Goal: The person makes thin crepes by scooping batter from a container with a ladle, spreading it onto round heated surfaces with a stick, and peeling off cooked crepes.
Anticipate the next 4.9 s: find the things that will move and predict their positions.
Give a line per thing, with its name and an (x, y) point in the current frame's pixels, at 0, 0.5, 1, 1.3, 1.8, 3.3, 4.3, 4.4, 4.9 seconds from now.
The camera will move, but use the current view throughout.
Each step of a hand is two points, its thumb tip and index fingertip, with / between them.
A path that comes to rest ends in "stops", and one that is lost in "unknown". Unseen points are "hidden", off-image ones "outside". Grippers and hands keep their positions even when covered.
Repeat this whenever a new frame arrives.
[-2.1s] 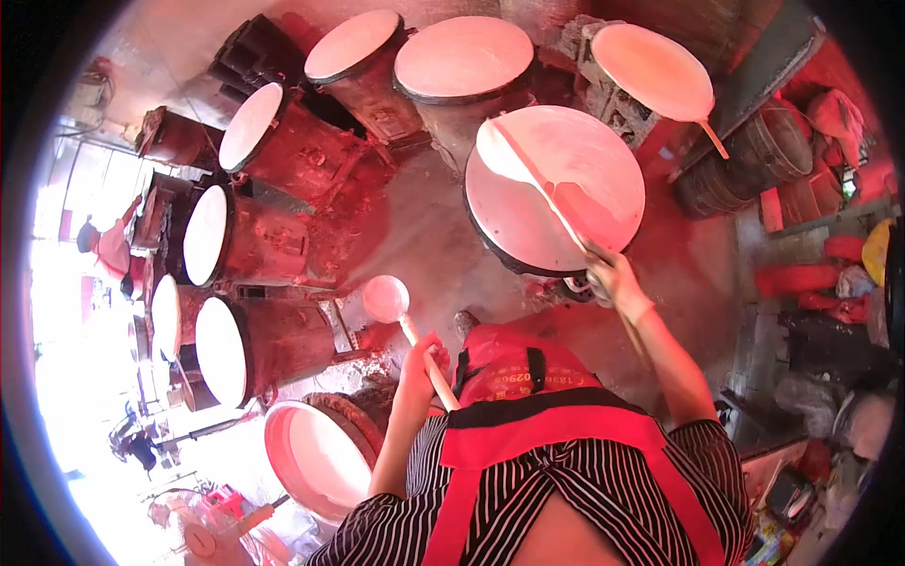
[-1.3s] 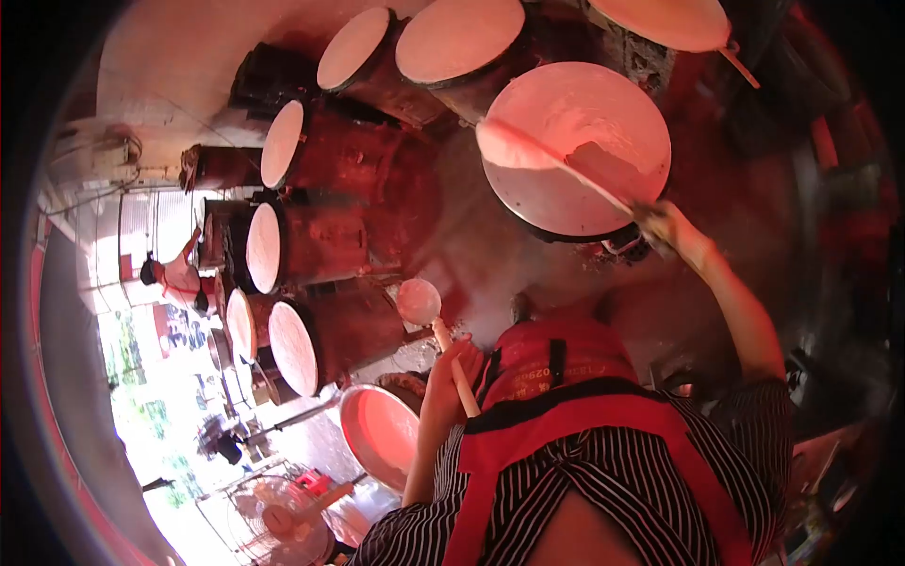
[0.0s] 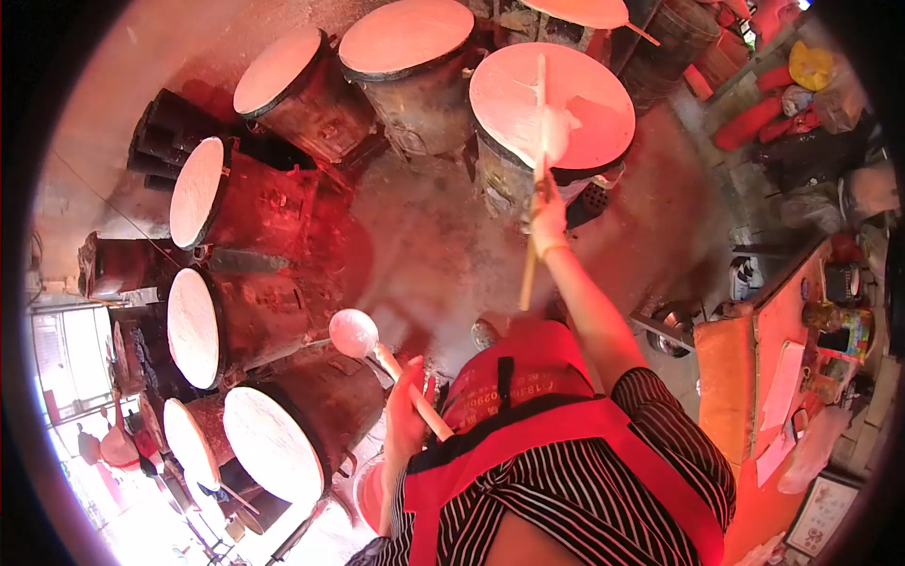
ladle with pale wooden handle: (389, 365) (443, 336) (546, 278) (572, 252) (576, 230) (458, 309) (377, 559) (346, 556) (280, 495)
long flat wooden spreading stick: (539, 177) (582, 175) (643, 153) (614, 128) (655, 145) (489, 167) (295, 457) (289, 457) (234, 463)
left hand: (412, 364)/(416, 357) (470, 338)/(469, 330) (571, 278)/(566, 276) (591, 255)/(590, 256) (586, 229)/(585, 231) (454, 299)/(466, 293) (373, 559)/(370, 550) (340, 546)/(344, 540) (283, 499)/(276, 487)
right hand: (537, 180)/(543, 160) (587, 193)/(583, 175) (658, 169)/(648, 158) (637, 144)/(625, 129) (651, 148)/(646, 138) (533, 193)/(521, 171) (296, 442)/(281, 447) (282, 437)/(275, 440) (223, 455)/(224, 451)

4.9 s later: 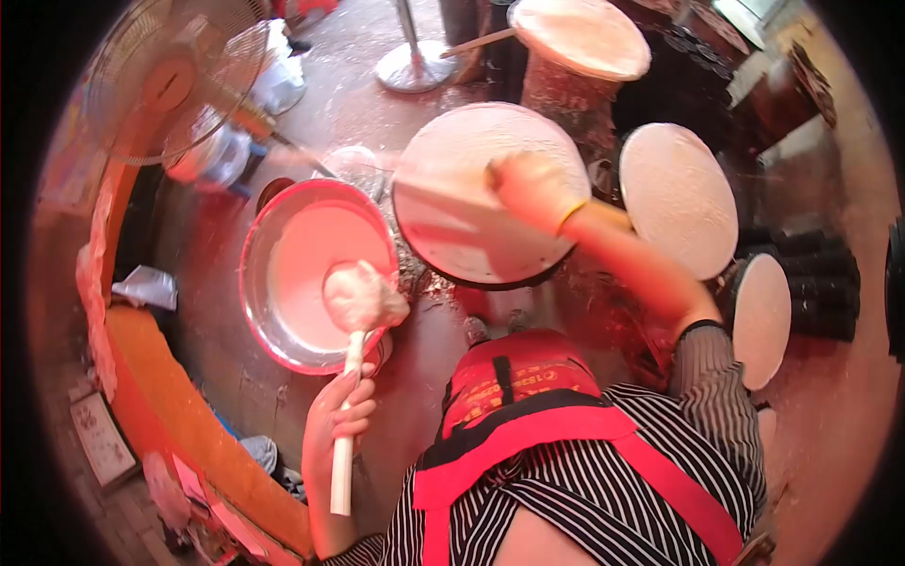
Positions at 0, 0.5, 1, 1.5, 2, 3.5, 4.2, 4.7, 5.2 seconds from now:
ladle with pale wooden handle: (353, 368) (403, 189) (551, 76) (548, 167) (466, 144) (421, 388) (473, 435) (434, 403) (351, 436)
long flat wooden spreading stick: (474, 191) outside (658, 52) (637, 128) (560, 234) (537, 208) (553, 175) (570, 226) (433, 285)
thin round crepe: (488, 188) outside (579, 34) stops
left hand: (347, 371)/(368, 365) (390, 192)/(426, 184) (548, 82)/(562, 84) (560, 168)/(556, 170) (457, 146)/(462, 146) (433, 369)/(436, 358) (482, 410)/(479, 403) (450, 385)/(453, 377) (365, 426)/(373, 419)
right hand: (497, 182)/(502, 182) outside (645, 52)/(645, 58) (652, 137)/(634, 143) (559, 250)/(569, 230) (549, 212)/(542, 200) (576, 173)/(559, 169) (610, 252)/(597, 241) (430, 308)/(432, 286)

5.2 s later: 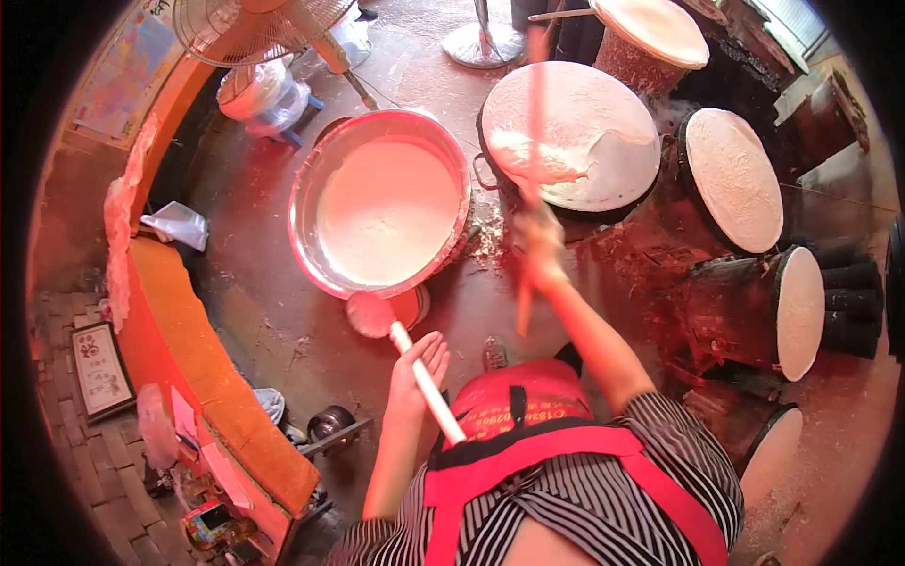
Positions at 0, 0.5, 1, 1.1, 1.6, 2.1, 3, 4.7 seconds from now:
ladle with pale wooden handle: (404, 348) (390, 390) (441, 370) (454, 371) (539, 345) (564, 291) (589, 202) (701, 200)
long flat wooden spreading stick: (532, 184) (549, 236) (601, 236) (621, 231) (674, 193) (636, 208) (660, 222) (813, 49)
thin round crepe: (734, 180) (734, 180) (734, 180) (734, 180) (734, 180) (734, 180) (734, 180) (725, 19)
left hand: (424, 336)/(434, 332) (407, 379)/(414, 366) (466, 362)/(471, 350) (478, 359)/(482, 347) (562, 330)/(563, 327) (574, 287)/(572, 287) (594, 195)/(596, 202) (699, 194)/(707, 197)
right hand: (527, 205)/(528, 188) (547, 234)/(553, 225) (604, 243)/(600, 240) (628, 235)/(622, 243) (680, 196)/(672, 187) (650, 223)/(648, 207) (669, 240)/(664, 224) (802, 27)/(799, 27)

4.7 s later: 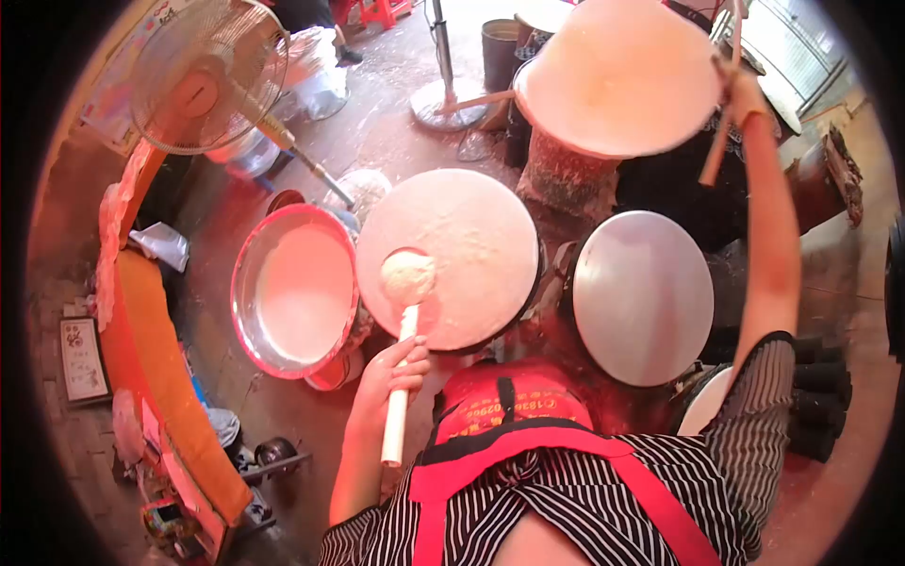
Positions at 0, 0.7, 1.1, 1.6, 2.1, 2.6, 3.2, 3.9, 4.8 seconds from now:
ladle with pale wooden handle: (406, 340) (296, 329) (268, 316) (286, 287) (166, 284) (205, 293) (649, 262) (696, 259) (499, 332)
long flat wooden spreading stick: (730, 85) (631, 151) (325, 287) (307, 298) (263, 275) (321, 271) (691, 315) (675, 342) (649, 312)
thin round crepe: (622, 74) (565, 93) stops
left hand: (406, 333)/(416, 336) (290, 328)/(300, 318) (262, 312)/(263, 304) (285, 279)/(285, 280) (160, 277)/(172, 276) (206, 286)/(212, 291) (662, 276)/(649, 252) (703, 264)/(692, 262) (512, 359)/(510, 359)
right hand: (714, 56)/(711, 58) (619, 142)/(616, 145) (336, 295)/(329, 278) (322, 317)/(308, 295) (314, 306)/(287, 281) (367, 325)/(352, 299) (695, 381)/(705, 356) (666, 349)/(678, 337) (655, 318)/(656, 304)

